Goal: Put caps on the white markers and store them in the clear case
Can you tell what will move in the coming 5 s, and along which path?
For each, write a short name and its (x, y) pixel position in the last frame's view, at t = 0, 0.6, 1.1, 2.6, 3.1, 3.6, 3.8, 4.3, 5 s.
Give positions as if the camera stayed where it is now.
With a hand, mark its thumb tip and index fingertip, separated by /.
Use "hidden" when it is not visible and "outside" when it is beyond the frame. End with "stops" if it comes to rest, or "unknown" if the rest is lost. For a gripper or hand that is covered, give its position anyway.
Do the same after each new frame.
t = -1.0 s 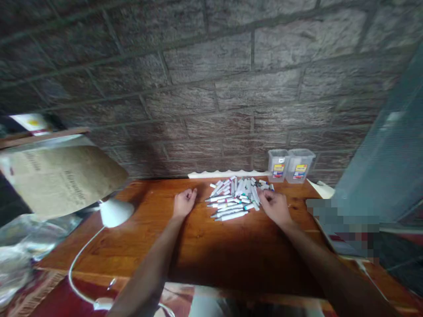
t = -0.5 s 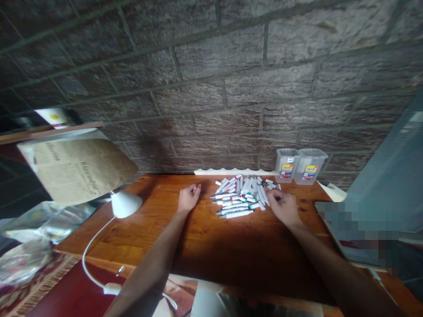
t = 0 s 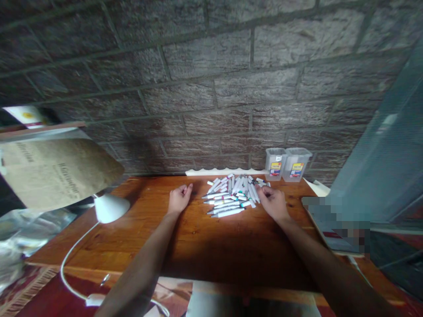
white marker: hidden hidden hidden (226, 191) (227, 192) (233, 195) (229, 205) (184, 190) (175, 195)
left hand: (192, 185)/(184, 195) (196, 187)/(187, 197) (199, 187)/(190, 198) (222, 199)/(221, 198) (223, 201)/(224, 196) (224, 193)/(224, 207) (223, 193)/(221, 204) (187, 185)/(182, 193) (179, 195)/(174, 197)
right hand: (257, 186)/(266, 200) (260, 189)/(269, 202) (258, 189)/(261, 197) (253, 190)/(256, 199) (229, 205)/(229, 192) (237, 202)/(229, 195) (233, 209)/(221, 202) (239, 201)/(235, 200) (231, 213)/(228, 212)

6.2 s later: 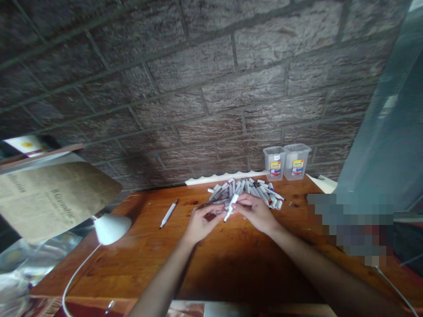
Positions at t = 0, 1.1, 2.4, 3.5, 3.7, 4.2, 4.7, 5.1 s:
white marker: (231, 208) (178, 210) (164, 210) (157, 224) stops
white marker: (227, 214) (227, 214) (227, 214) (229, 215) (224, 212) (181, 210) (172, 210) (169, 208)
left hand: (225, 216)/(226, 209) (182, 210)/(172, 209) (167, 211)/(165, 212) (228, 220)/(233, 213) (221, 212)/(224, 205) (180, 209)/(179, 213) (172, 212)/(170, 204) (167, 212)/(169, 208)
right hand: (233, 206)/(235, 205) (237, 209)/(239, 214) (240, 213)/(236, 212) (236, 213)/(235, 218) (234, 213)/(230, 208) (244, 201)/(243, 190) (244, 202)/(245, 194) (249, 228)/(249, 222)

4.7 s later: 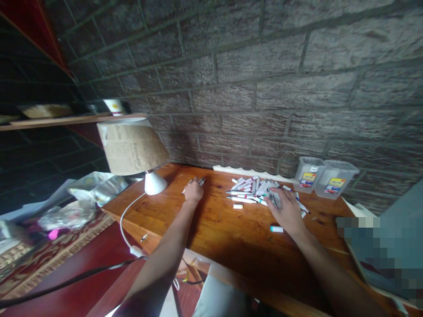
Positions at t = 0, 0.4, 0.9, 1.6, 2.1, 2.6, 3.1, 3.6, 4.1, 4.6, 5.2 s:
white marker: (243, 200) (243, 200) (243, 200) (243, 200) (243, 200) (245, 200) (223, 197) (210, 187) (200, 182) stops
white marker cap: (238, 206) (238, 206) (238, 206) (238, 206) (238, 206) (248, 211) (259, 213) stops
left hand: (199, 185)/(199, 178) (195, 183)/(197, 181) (197, 182)/(194, 181) (197, 185)/(196, 182) (218, 181)/(217, 178) (239, 201)/(241, 199) (220, 190)/(225, 193) (212, 186)/(208, 188) (201, 183)/(197, 183) stops
right hand: (267, 197)/(269, 190) (266, 220)/(267, 215) (266, 226)/(265, 222) (261, 219)/(261, 215) (256, 212)/(251, 207) (252, 216)/(251, 219) (262, 217)/(259, 217) stops

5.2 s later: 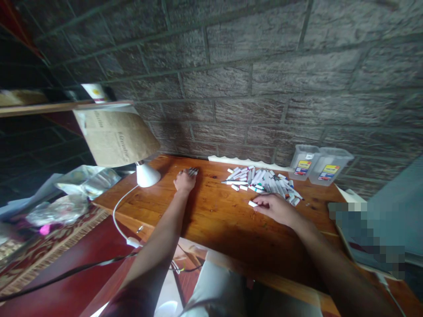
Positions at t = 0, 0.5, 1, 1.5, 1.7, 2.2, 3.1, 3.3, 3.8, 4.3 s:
white marker: (235, 182) (235, 182) (228, 182) (221, 183) (221, 186) (209, 181) (212, 178) (209, 176) (195, 173) (195, 175)
white marker cap: (235, 188) (235, 188) (235, 188) (229, 201) (226, 208) (216, 224) hidden hidden hidden hidden
white marker cap: hidden hidden (278, 204) (294, 229) (303, 243) (303, 249) hidden hidden hidden hidden
left hand: (195, 174)/(190, 171) (233, 183)/(238, 182) (219, 182)/(228, 179) (220, 177)/(218, 178) (218, 180)/(216, 180) (218, 212)/(223, 200) (213, 179)/(209, 183) (209, 176)/(204, 181) (195, 176)/(193, 173) (194, 178)/(192, 176)
right hand: (255, 206)/(253, 206) (272, 181)/(271, 181) (269, 184)/(268, 185) (271, 201)/(271, 203) (286, 235)/(277, 222) (304, 259)/(294, 243) (265, 181)/(264, 180) (272, 181)/(270, 176) (269, 182)/(267, 181) (270, 182)/(268, 181)

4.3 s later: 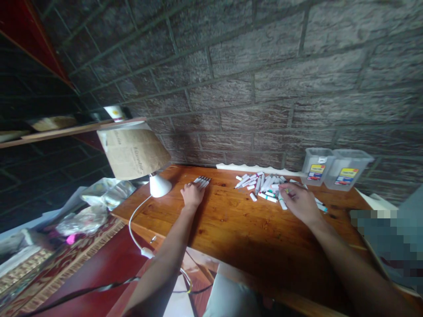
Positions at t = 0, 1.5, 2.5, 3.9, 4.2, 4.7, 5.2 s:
white marker: (242, 181) (242, 181) (226, 183) (210, 186) stops
left hand: (203, 188)/(201, 185) (206, 188)/(197, 182) (220, 187)/(220, 186) (207, 189)/(205, 189) (210, 184)/(195, 175) (208, 188)/(199, 182) (207, 187)/(197, 182)
right hand: (282, 189)/(279, 188) (279, 191)/(276, 192) (279, 192)/(274, 193) (275, 194)/(272, 195) stops

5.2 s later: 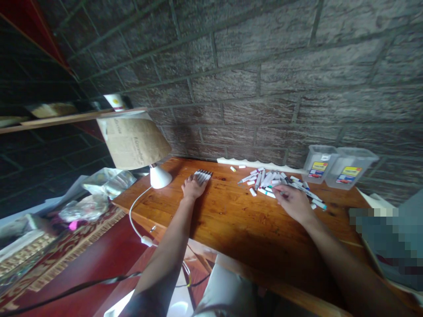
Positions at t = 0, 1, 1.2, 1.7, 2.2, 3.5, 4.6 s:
white marker: (207, 178) (198, 177) (198, 177) (198, 178) (199, 177) (198, 179) hidden
white marker: (247, 179) (247, 179) (247, 179) (247, 179) (247, 179) (233, 184) (210, 183)
left hand: (206, 180)/(197, 174) (199, 179)/(188, 174) (198, 178)/(188, 174) (198, 179)/(188, 175) (201, 176)/(191, 171) (223, 180)/(229, 181) (208, 181)/(205, 183)

